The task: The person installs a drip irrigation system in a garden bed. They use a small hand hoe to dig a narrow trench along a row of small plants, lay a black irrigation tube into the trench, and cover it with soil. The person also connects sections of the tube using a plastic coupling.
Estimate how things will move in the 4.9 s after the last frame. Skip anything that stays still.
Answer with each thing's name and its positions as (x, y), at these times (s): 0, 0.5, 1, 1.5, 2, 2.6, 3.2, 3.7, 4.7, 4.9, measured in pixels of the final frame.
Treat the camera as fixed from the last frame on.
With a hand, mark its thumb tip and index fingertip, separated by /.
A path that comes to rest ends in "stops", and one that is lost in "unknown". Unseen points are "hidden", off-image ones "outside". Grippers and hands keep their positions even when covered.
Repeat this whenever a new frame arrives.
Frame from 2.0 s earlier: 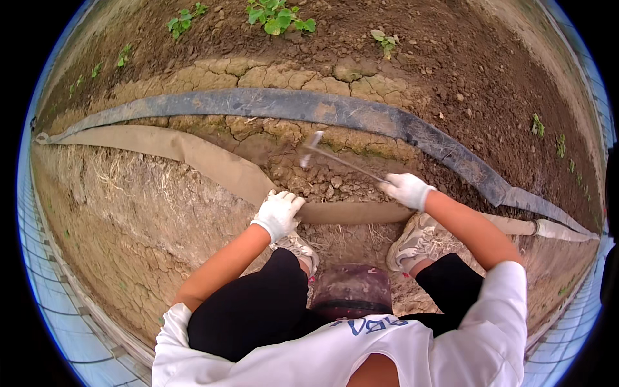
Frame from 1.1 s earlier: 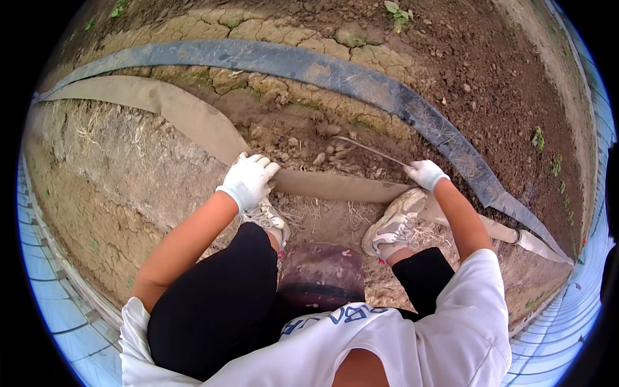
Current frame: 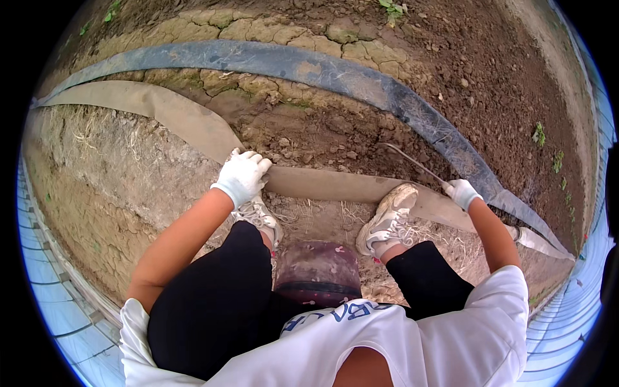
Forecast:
small hand hoe: (418, 164) (403, 144) (453, 92) (341, 107) (380, 119) (406, 143) (429, 133) (440, 139) (437, 132) (431, 66)
flat black irrigation tube: (305, 67) (305, 67) (352, 100) (331, 185) (332, 178) (332, 181) (341, 179) (337, 182) (336, 177) (342, 169)
flat tan hose: (306, 183) (328, 161) stops
left hand: (263, 179)/(263, 166) (279, 132)/(287, 109) (327, 100)/(330, 88) (295, 185)/(300, 167) (272, 189)/(277, 166) (268, 189)/(272, 170) (276, 183)/(279, 165) (272, 191)/(274, 171) (264, 175)/(269, 160) (269, 162)/(276, 148)
right hand: (443, 185)/(449, 190) (425, 178)/(424, 199) (456, 136)/(455, 149) (381, 133)/(388, 136) (414, 142)/(419, 146) (437, 159)/(446, 163) (449, 156)/(453, 164) (463, 166)/(467, 172) (455, 159)/(457, 168) (431, 109)/(430, 119)

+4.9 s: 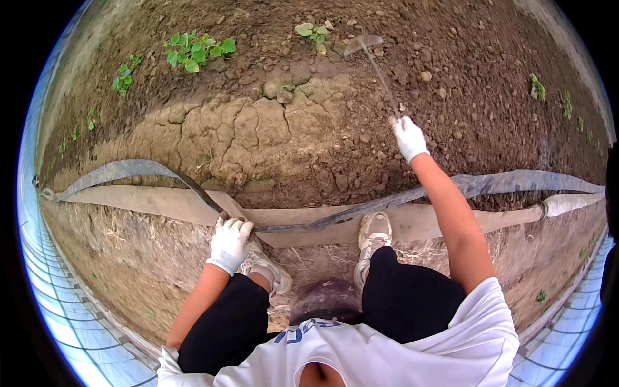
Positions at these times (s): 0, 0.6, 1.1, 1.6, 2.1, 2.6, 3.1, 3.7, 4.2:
small hand hoe: (380, 77) (412, 77) (408, 86) (419, 134) (394, 175) (408, 101) (413, 125) (408, 137) (315, 166)
flat black irrigation tube: (311, 227) (311, 227) (307, 231) (315, 232) (322, 247) (317, 239) (317, 240) (315, 241) (311, 240)
left hand: (250, 240)/(250, 228) (250, 243)/(250, 231) (249, 236)/(260, 218) (255, 235)/(266, 214) (260, 240)/(274, 223) (256, 244)/(267, 227) (257, 248)/(267, 233) stops
right hand: (393, 127)/(400, 135) (401, 109)/(403, 120) (402, 123)/(408, 135) (422, 162)/(423, 176) (405, 210)/(410, 221) (405, 136)/(405, 155) (401, 168)/(401, 179) (427, 162)/(432, 167) (356, 169)/(367, 166)

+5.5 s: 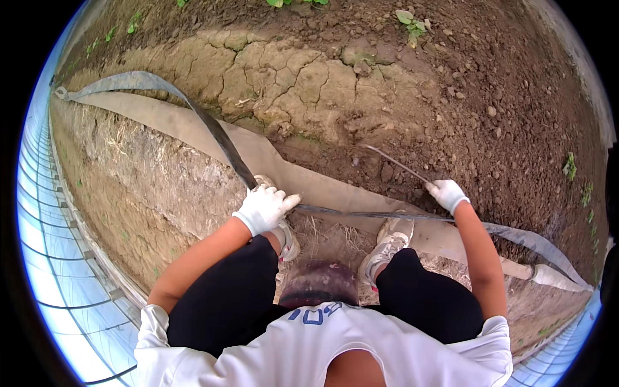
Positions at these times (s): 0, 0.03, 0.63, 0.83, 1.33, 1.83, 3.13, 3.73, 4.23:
small hand hoe: (399, 164) (416, 169) (437, 166) (466, 173) (433, 232) (451, 150) (394, 67) (470, 146) (441, 123)
left hand: (282, 211)/(296, 198) (281, 213)/(296, 200) (279, 211)/(293, 195) (277, 211)/(293, 194) (275, 217)/(287, 210) (276, 213)/(290, 200) (277, 211)/(289, 199) (277, 213)/(289, 201) (274, 206)/(286, 195)
right hand: (433, 190)/(439, 193) (441, 192)/(446, 197) (460, 188)/(468, 194) (480, 199)/(485, 207) (421, 273)/(423, 277) (437, 177)/(436, 186) (415, 97)/(419, 107) (468, 182)/(465, 188) (436, 154)/(436, 165)

